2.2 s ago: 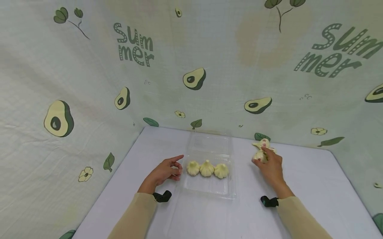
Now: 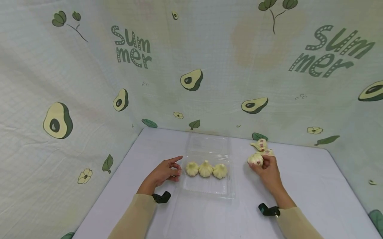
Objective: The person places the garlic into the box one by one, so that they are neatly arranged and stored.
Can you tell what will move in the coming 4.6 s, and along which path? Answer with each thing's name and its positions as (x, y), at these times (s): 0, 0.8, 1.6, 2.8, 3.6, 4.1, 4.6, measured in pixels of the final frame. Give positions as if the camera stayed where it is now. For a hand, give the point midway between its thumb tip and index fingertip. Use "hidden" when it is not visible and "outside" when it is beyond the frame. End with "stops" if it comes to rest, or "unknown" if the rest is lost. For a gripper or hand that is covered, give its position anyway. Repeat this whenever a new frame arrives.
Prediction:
white garlic bulb: (256, 160) (257, 164) (257, 163) (255, 162) (248, 164) (232, 165) (213, 169)
right hand: (260, 162) (258, 163) (260, 164) (263, 162) (254, 163) (237, 163) (217, 167)

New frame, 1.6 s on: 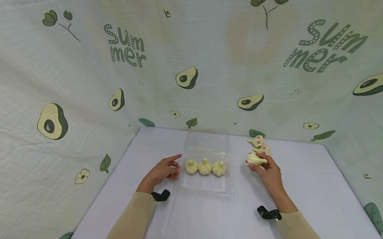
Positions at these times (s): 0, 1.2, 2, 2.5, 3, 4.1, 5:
white garlic bulb: (253, 159) (252, 159) (244, 161) (229, 162) (210, 166) (190, 181) (189, 180)
right hand: (257, 161) (259, 159) (250, 159) (234, 160) (213, 164) (190, 180) (189, 181)

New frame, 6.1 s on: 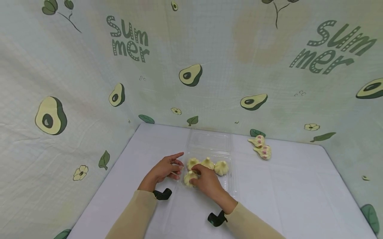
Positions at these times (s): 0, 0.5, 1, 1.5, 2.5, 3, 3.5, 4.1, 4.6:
right hand: (191, 178) (192, 172) (207, 161) (241, 143) (270, 145) (268, 149) (270, 152) (268, 151) (263, 149)

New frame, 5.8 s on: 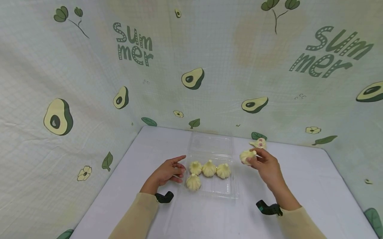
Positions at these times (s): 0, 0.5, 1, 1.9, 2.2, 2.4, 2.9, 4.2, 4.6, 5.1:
white garlic bulb: (247, 157) (237, 162) (224, 170) (209, 182) (208, 184) stops
right hand: (251, 155) (241, 160) (229, 167) (211, 182) (210, 184) (209, 185) (210, 186) (211, 183) (210, 185) (216, 175)

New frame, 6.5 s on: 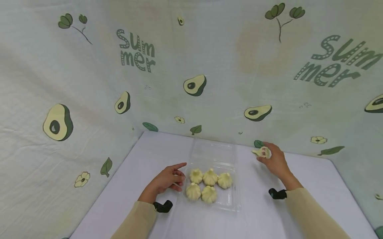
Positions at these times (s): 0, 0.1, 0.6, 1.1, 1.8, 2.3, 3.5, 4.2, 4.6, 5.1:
white garlic bulb: (264, 153) (263, 152) (262, 152) (264, 154) (262, 158) (261, 161) (250, 171) (246, 172) (240, 176) (232, 183)
right hand: (265, 152) (264, 151) (265, 152) (268, 154) (263, 156) (263, 160) (255, 168) (251, 170) (245, 174) (236, 182)

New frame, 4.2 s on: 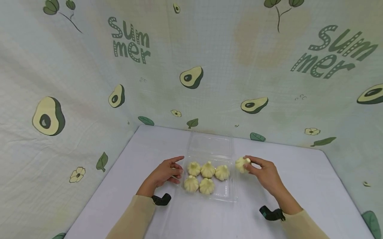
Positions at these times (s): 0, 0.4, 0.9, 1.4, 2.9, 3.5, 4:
white garlic bulb: (242, 165) (237, 169) (229, 175) (224, 183) (223, 188) stops
right hand: (247, 162) (241, 166) (233, 174) (227, 181) (224, 188) (226, 182) (239, 166)

